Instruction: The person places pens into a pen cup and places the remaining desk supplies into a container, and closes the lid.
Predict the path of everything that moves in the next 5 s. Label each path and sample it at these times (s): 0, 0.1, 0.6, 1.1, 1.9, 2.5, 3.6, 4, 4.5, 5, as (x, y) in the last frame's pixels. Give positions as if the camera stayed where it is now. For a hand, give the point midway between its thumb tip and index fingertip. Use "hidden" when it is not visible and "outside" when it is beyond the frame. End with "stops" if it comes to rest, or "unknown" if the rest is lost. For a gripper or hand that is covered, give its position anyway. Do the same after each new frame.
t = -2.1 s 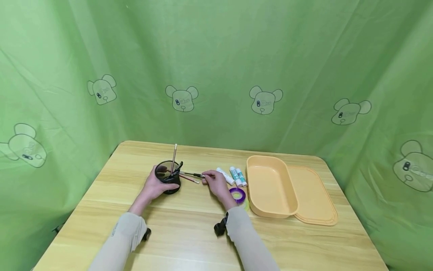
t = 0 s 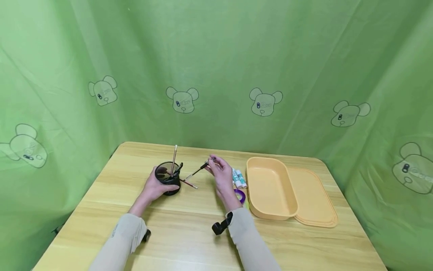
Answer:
black pen: (199, 169) (198, 169) (196, 165) (196, 163) (193, 163) (186, 168) (179, 171) stops
right hand: (220, 158) (220, 157) (220, 152) (221, 151) (218, 151) (209, 157) (194, 167) (194, 169) (205, 166) (206, 180)

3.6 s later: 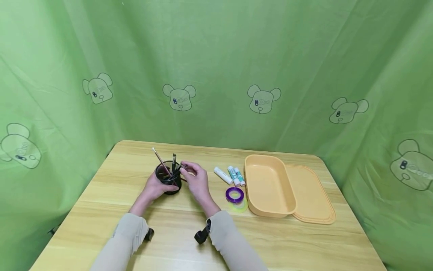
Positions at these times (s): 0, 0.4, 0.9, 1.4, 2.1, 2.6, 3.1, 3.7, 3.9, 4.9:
red pencil: (183, 179) (183, 179) (183, 179) (182, 179) (182, 180) (180, 175) (185, 165) (189, 156) (189, 155) (186, 161)
right hand: (192, 165) (192, 167) (203, 165) (205, 179) (203, 182) (207, 175) (216, 165) (221, 159) stops

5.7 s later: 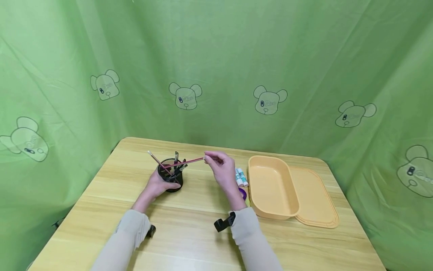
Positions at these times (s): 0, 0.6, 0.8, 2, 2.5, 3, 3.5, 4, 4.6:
red pencil: (185, 163) (183, 170) stops
left hand: (187, 174) (187, 175) (187, 175) (187, 175) (187, 175) (184, 177) (167, 161) (192, 156) (236, 177)
right hand: (216, 155) (209, 158) (206, 160) (205, 163) (207, 163) (213, 162) (241, 156) (278, 158) (307, 170)

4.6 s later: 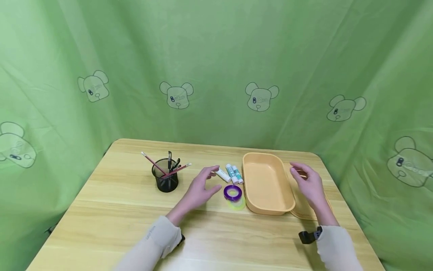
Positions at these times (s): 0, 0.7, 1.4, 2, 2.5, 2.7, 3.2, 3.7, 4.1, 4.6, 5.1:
white glue stick: (222, 174) (222, 174) (221, 173) (221, 173) (219, 173) (219, 171) (222, 170) (228, 167) (239, 167) (254, 170) (261, 175)
left hand: (230, 175) (229, 171) (232, 170) (233, 171) (231, 172) (231, 170) (233, 168) (238, 166) (249, 164) (265, 168) (271, 173)
right hand: (300, 165) (299, 176) (297, 178) stops

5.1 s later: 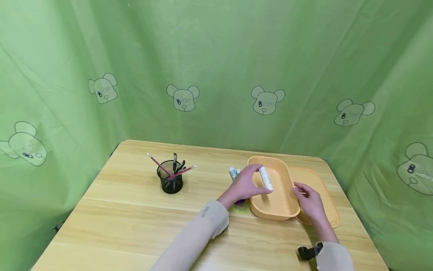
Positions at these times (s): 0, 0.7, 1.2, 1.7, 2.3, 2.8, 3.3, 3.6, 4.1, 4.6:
white glue stick: (266, 178) (264, 185) (263, 189) (259, 191) (254, 190) stops

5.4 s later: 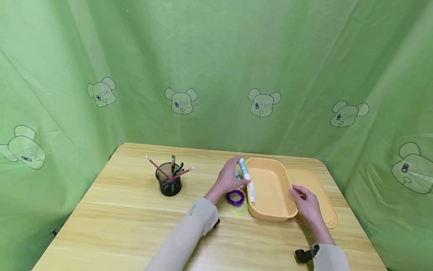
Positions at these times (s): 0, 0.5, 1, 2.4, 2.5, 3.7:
teal and white glue stick: (244, 169) (257, 177) (261, 185) (280, 193) stops
left hand: (255, 168) (268, 176) (272, 184) (273, 187) (273, 187) (250, 175)

